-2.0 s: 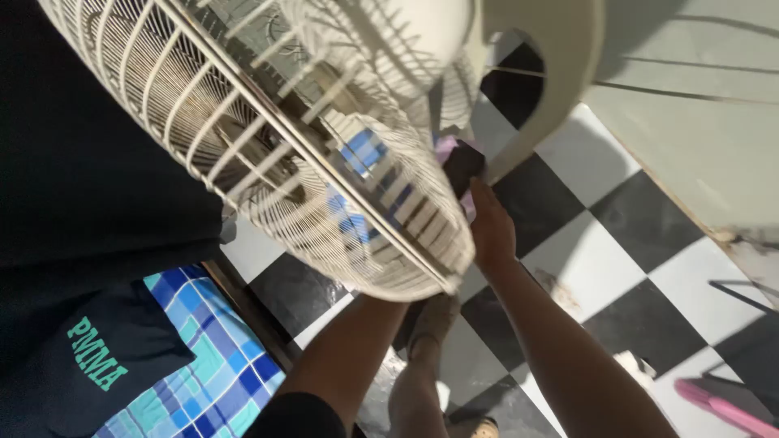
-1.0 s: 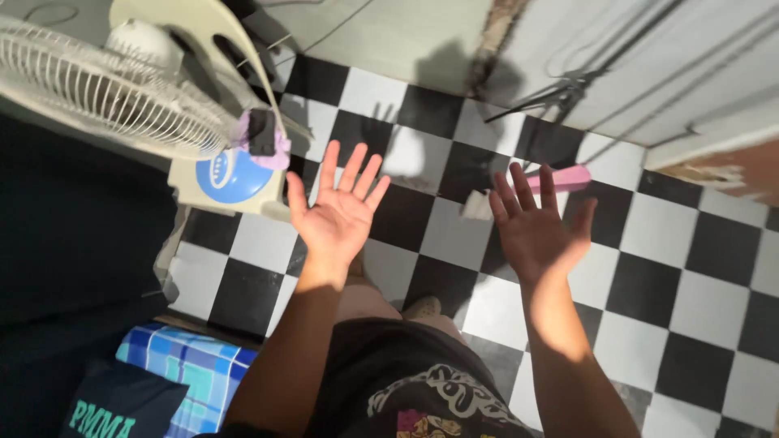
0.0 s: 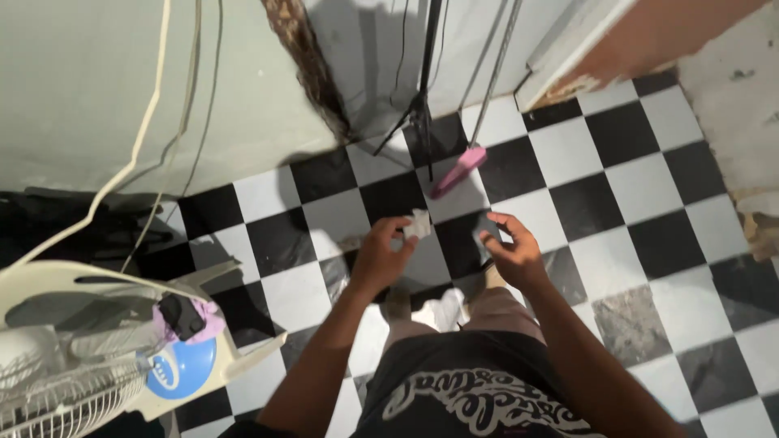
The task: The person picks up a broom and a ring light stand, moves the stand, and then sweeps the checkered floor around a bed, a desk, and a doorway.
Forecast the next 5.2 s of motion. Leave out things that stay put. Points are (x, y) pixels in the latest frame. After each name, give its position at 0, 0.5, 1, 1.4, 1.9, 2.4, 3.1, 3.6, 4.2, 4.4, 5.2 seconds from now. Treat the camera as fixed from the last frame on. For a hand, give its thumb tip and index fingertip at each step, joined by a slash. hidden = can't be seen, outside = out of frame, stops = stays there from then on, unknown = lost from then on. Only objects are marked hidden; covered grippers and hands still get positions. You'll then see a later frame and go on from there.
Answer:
pink broom with metal handle: (497, 71) (497, 71) (539, 51) (566, 129) (441, 257) (359, 308) (453, 287) (500, 319) (498, 311) (562, 295) (352, 360)
left hand: (416, 240)/(409, 223) (521, 133)/(507, 112) unknown
right hand: (484, 236)/(489, 217) (504, 70)/(494, 53) (528, 32)/(534, 30) (596, 93)/(606, 92) (493, 279)/(491, 281) (324, 335)/(321, 337) (453, 321)/(454, 320) (501, 337)/(490, 322) (523, 326)/(511, 318) (573, 306)/(580, 312) (413, 347)/(409, 338)

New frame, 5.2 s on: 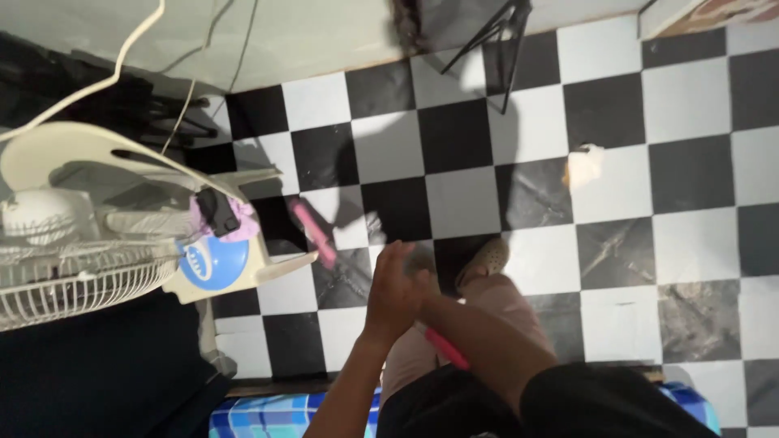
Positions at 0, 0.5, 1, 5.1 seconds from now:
pink broom with metal handle: (377, 286) (575, 277) (515, 279) hidden
black ring light stand: (511, 18) (511, 18) (511, 18) outside
left hand: (425, 272)/(411, 244) (491, 291)/(483, 263) (557, 273)/(546, 247) outside
right hand: (448, 288)/(445, 277) (580, 292)/(578, 290) (536, 297)/(528, 291) unknown

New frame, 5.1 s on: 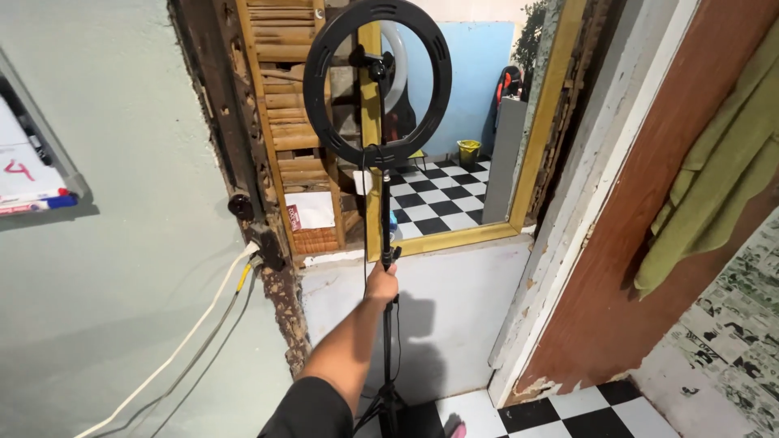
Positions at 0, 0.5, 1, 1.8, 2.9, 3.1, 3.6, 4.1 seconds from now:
black ring light stand: (386, 243) (383, 255) (354, 253) (190, 343) outside outside outside outside
left hand: (394, 267)/(390, 260) (390, 269)/(387, 267) (365, 263)/(362, 263) (214, 346)/(213, 348) outside outside outside outside

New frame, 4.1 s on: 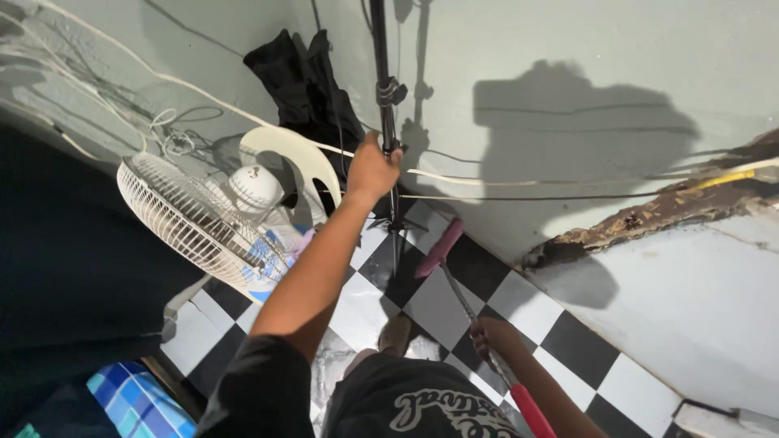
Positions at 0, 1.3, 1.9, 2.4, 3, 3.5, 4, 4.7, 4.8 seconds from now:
pink broom with metal handle: (472, 319) (468, 323) (495, 347) outside (499, 382) outside outside outside outside
left hand: (398, 151)/(377, 133) (399, 250)/(397, 243) (448, 300)/(450, 294) (497, 337)/(497, 333) (526, 385)/(527, 380) outside outside outside outside
right hand: (475, 327)/(476, 330) (467, 329)/(467, 335) (493, 365)/(494, 365) outside (490, 407)/(492, 402) outside outside outside outside

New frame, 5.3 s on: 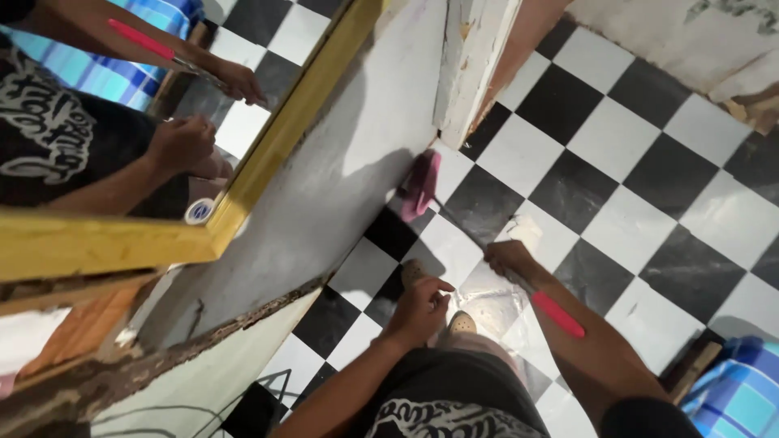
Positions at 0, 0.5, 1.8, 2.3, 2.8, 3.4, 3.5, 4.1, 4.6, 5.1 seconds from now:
pink broom with metal handle: (484, 249) (541, 259) (610, 306) (577, 350) (630, 314) (760, 211) (747, 236) (691, 221) outside outside
left hand: (448, 298)/(451, 292) (450, 283)/(453, 277) (651, 317)/(648, 307) (572, 385)/(563, 375) (650, 385)/(640, 375) (751, 315)/(739, 306) (759, 309)/(745, 300) (771, 302)/(759, 293) outside outside
right hand: (490, 251)/(489, 260) (547, 260)/(543, 271) (625, 318)/(604, 308) (587, 354)/(581, 357) (638, 319)/(633, 317) (773, 217)/(752, 215) (761, 246)/(733, 241) (700, 231)/(693, 232) outside outside/(777, 84)

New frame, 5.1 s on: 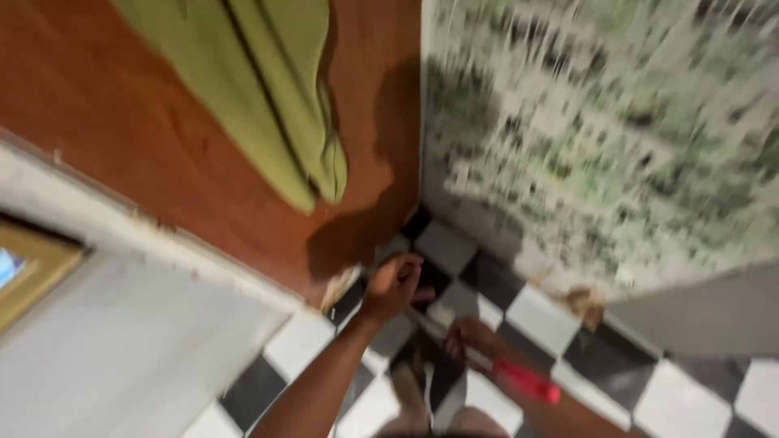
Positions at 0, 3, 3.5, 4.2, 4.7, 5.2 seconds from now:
pink broom with metal handle: (453, 341) (518, 224) (583, 272) (677, 301) (588, 274) (459, 231)
brown wooden door: (256, 158) outside (441, 113) (496, 278) (417, 409) (411, 435)
left hand: (418, 269)/(420, 262) outside/(477, 26) (564, 86)/(551, 103) (631, 327)/(605, 341) (607, 318)/(552, 323) (511, 301)/(472, 321)
right hand: (456, 326)/(449, 336) (541, 234)/(532, 244) (584, 271)/(591, 279) (676, 299)/(689, 302) (591, 274)/(600, 277) (472, 231)/(473, 230)

